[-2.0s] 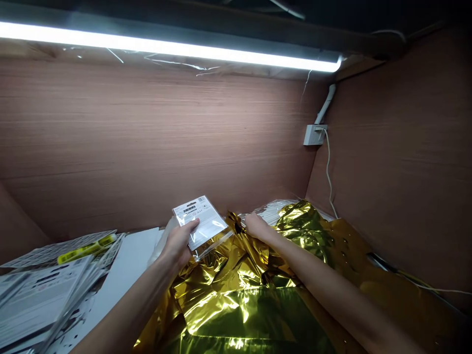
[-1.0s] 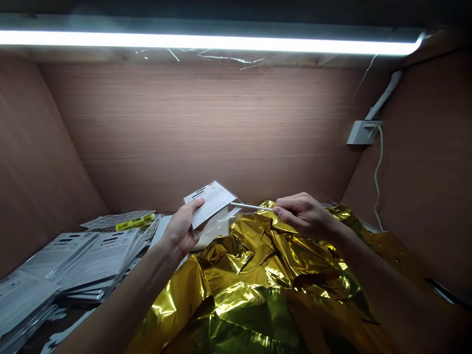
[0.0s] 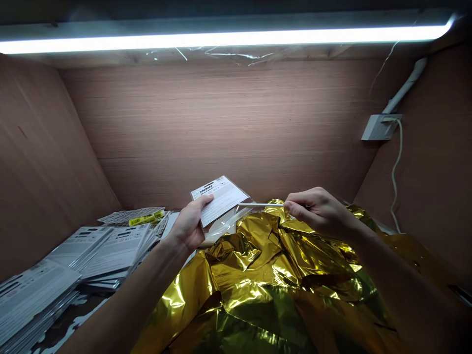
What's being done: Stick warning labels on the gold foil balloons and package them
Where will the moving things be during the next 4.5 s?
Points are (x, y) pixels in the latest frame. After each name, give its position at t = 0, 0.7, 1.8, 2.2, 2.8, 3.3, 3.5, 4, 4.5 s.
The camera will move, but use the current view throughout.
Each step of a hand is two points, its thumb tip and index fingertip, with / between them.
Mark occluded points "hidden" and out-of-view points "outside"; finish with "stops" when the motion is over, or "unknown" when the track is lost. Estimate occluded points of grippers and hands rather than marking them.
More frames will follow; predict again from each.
clear packet with printed card: (220, 201) (222, 200) (220, 229) (226, 247) (230, 247) (229, 250) stops
thin white straw: (263, 205) (265, 195) hidden hidden hidden hidden hidden hidden hidden
left hand: (214, 198)/(221, 196) (222, 202)/(221, 196) (222, 223)/(222, 219) (225, 281)/(229, 278) (226, 274)/(233, 272) (227, 276)/(232, 275) (220, 275)/(232, 274) (219, 276)/(232, 276) (231, 295)/(231, 279)
right hand: (285, 206)/(304, 218) (277, 203)/(281, 213) (258, 237)/(238, 239) (244, 259)/(245, 267) (229, 289)/(230, 291) (246, 241)/(242, 252) (234, 280)/(235, 287) (238, 280)/(240, 280) (250, 184)/(249, 183)

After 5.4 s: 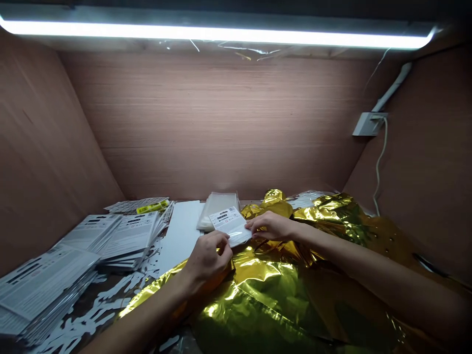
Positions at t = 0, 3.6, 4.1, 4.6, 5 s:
clear packet with printed card: (230, 227) (79, 332) stops
gold foil balloon: (254, 293) (241, 270) (262, 293) (229, 284) (222, 282)
left hand: (229, 246)/(229, 249) (360, 304)/(339, 270) (301, 210)/(309, 217) (189, 283)/(191, 264) (198, 223)/(203, 209)

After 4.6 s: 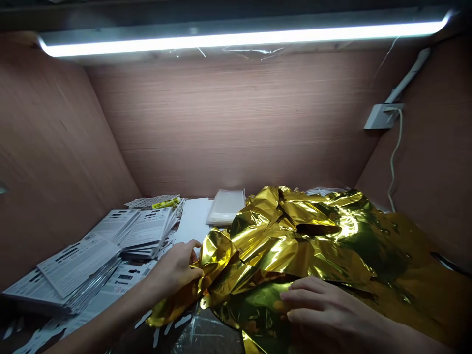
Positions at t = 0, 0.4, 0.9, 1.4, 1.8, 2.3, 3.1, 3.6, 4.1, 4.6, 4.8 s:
gold foil balloon: (236, 270) (229, 267) (248, 282) (263, 307) (278, 325) (258, 261) (242, 269) (238, 270) (241, 282) (237, 278) (236, 277)
left hand: (200, 270)/(201, 254) (207, 215)/(212, 203) (233, 261)/(241, 246) outside/(250, 301) (227, 321)/(237, 323) (225, 259)/(214, 277) (223, 261)/(210, 278) (214, 263)/(205, 244) (247, 334)/(243, 280) (205, 323)/(217, 307) (205, 316)/(214, 312)
right hand: (305, 325)/(287, 330) (289, 329)/(261, 311) (283, 319)/(266, 308) (284, 287)/(277, 293) (321, 314)/(292, 276) (309, 231)/(305, 222) (259, 265)/(253, 260) (272, 274)/(250, 253) stops

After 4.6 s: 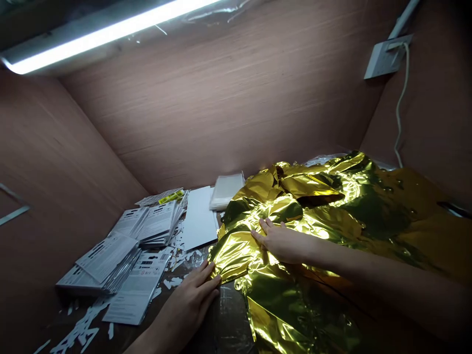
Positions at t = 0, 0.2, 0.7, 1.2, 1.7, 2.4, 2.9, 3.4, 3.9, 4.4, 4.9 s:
gold foil balloon: (240, 253) (238, 252) (238, 251) (232, 242) (231, 238) (248, 233) (250, 230) (253, 228) (252, 228) (251, 230) (250, 231)
left hand: (214, 291)/(224, 278) (212, 285)/(221, 282) (223, 273)/(235, 260) (225, 252)/(224, 243) (244, 244)/(228, 244) (238, 245)/(247, 229) (226, 253)/(240, 235) (231, 251)/(243, 235) (227, 251)/(238, 236) (227, 252)/(238, 237) (243, 252)/(255, 235)
right hand: (273, 246)/(250, 231) (272, 246)/(251, 231) (273, 246)/(252, 231) (253, 252)/(249, 254) (252, 256)/(244, 251) (251, 258)/(245, 254) (277, 227)/(273, 216) (277, 230)/(269, 215) (274, 229)/(274, 224) (277, 227)/(271, 224) (266, 220)/(269, 221)

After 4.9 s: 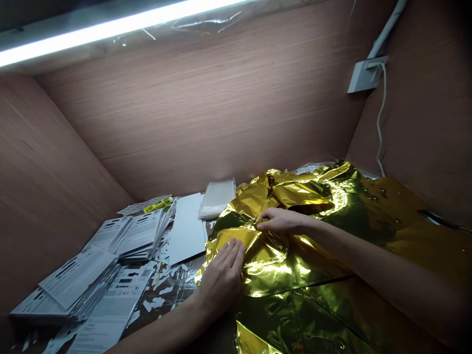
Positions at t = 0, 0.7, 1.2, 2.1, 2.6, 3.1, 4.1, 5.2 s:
gold foil balloon: (240, 242) (262, 250) (258, 256) (252, 269) (251, 259) (250, 260) (238, 260) (254, 259)
left hand: (232, 266)/(245, 247) (260, 299)/(267, 259) (269, 308)/(268, 260) (261, 301)/(248, 292) (257, 284)/(253, 265) (257, 288)/(252, 263) (236, 246)/(226, 234) (254, 283)/(254, 247)
right hand: (257, 230)/(260, 231) (265, 240)/(258, 228) (260, 240)/(250, 222) unknown

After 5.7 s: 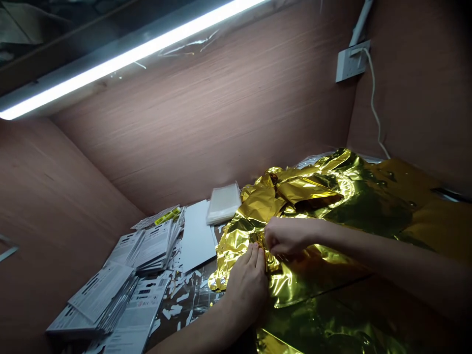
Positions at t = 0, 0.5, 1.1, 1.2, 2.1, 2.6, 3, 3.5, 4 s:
gold foil balloon: (265, 254) (266, 257) (264, 256) (262, 259) (262, 255) (263, 249) (266, 272) (272, 298) (275, 303)
long white backing card: (198, 234) (198, 234) (198, 234) (198, 234) (198, 236) (200, 243) (264, 268) (262, 270) (258, 272)
left hand: (258, 275)/(264, 249) (293, 302)/(266, 249) (298, 317)/(265, 251) (298, 317)/(265, 252) (194, 267)/(198, 270) (197, 282)/(204, 280) (281, 325)/(276, 332) (277, 316)/(269, 287) (271, 319)/(273, 290)

